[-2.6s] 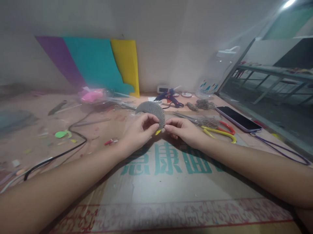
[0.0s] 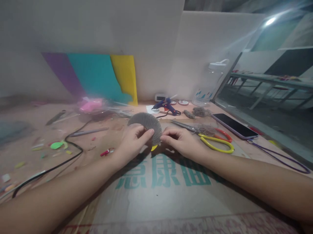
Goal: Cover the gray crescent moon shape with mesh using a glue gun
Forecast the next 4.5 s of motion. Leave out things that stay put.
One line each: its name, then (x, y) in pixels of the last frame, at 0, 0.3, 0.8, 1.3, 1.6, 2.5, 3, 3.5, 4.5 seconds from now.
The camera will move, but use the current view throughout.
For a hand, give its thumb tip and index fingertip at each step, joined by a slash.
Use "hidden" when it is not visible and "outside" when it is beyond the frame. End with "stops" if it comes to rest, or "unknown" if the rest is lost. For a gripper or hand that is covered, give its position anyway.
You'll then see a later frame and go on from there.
left hand: (153, 129)/(141, 141) (153, 129)/(143, 141) (157, 132)/(148, 142) (156, 133)/(148, 141) (156, 132)/(148, 141) (152, 127)/(146, 136) (154, 129)/(147, 138) stops
right hand: (160, 137)/(163, 143) (163, 130)/(166, 139) (161, 134)/(164, 137) (162, 136)/(164, 140) (162, 133)/(165, 139) (158, 140)/(159, 140) (157, 142)/(159, 146) (157, 141)/(160, 144) (160, 133)/(161, 135)

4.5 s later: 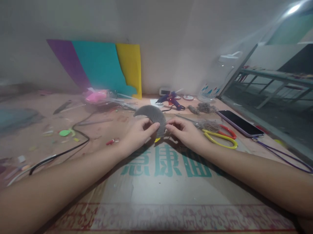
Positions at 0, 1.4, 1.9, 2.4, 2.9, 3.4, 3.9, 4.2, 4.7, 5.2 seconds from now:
gray yarn-wrapped crescent moon: (154, 114) (151, 114) (158, 112) (168, 116) (168, 116) (160, 126) (153, 115) (154, 117) (148, 110) (155, 121)
left hand: (160, 123)/(152, 132) (161, 124)/(163, 123) (154, 117)/(155, 125) (157, 119)/(160, 128) (162, 124)/(161, 129) (166, 132)/(166, 126) (159, 120)/(157, 124) (160, 124)/(155, 132) (154, 116)/(147, 128) (160, 127)/(159, 129)
right hand: (165, 126)/(165, 128) (166, 128)/(161, 121) (172, 121)/(167, 120) (168, 122)/(172, 129) (168, 122)/(172, 129) (165, 127)/(164, 127) (164, 129)/(164, 132) (166, 125)/(166, 129) (165, 132)/(163, 134) (164, 142)/(156, 131)

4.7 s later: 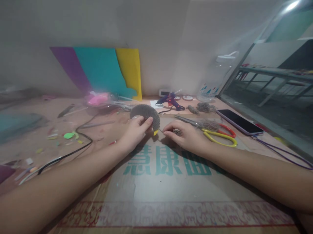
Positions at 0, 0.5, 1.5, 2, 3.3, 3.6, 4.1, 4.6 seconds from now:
gray yarn-wrapped crescent moon: (148, 112) (154, 122) (156, 123) (155, 123) (161, 121) (161, 118) stops
left hand: (154, 117)/(147, 128) (160, 128)/(159, 129) (162, 139)/(162, 138) (162, 142)/(161, 143) (161, 123)/(161, 130) (160, 123)/(157, 130) (160, 124)/(155, 132) (157, 120)/(154, 130)
right hand: (165, 132)/(163, 135) (164, 142)/(156, 131) (164, 147)/(154, 141) (165, 149)/(155, 143) (168, 133)/(162, 128) (166, 127)/(166, 134) (166, 127)/(166, 134) (166, 126)/(168, 135)

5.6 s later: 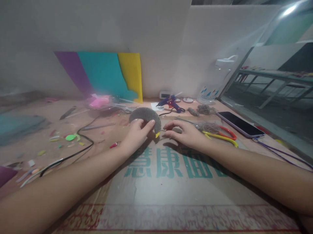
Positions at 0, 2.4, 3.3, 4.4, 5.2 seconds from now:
blue hot glue gun: (168, 102) (168, 102) (191, 119) (185, 131) (186, 132)
right hand: (165, 131)/(165, 132) (168, 108)/(170, 104) (184, 124)/(185, 127) (179, 137)/(185, 138) (180, 136)/(185, 137)

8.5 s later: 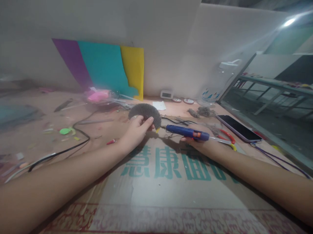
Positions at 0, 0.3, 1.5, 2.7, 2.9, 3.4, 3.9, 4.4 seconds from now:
gray yarn-wrapped crescent moon: (148, 110) (148, 111) (150, 113) (153, 116) (153, 116) (153, 116) (157, 116) (158, 114)
blue hot glue gun: (186, 132) (186, 131) (172, 100) stops
left hand: (154, 117)/(151, 127) (154, 117)/(151, 127) (155, 118)/(150, 129) (157, 123)/(152, 133) (157, 124)/(152, 134) (157, 123)/(152, 134) (161, 126)/(154, 134) (163, 140)/(165, 130)
right hand: (180, 136)/(188, 139) (180, 135)/(187, 137) (171, 105)/(173, 107) (166, 132)/(166, 136) (165, 132)/(166, 136) (166, 131)/(167, 135) (165, 132)/(168, 137) (166, 130)/(169, 135)

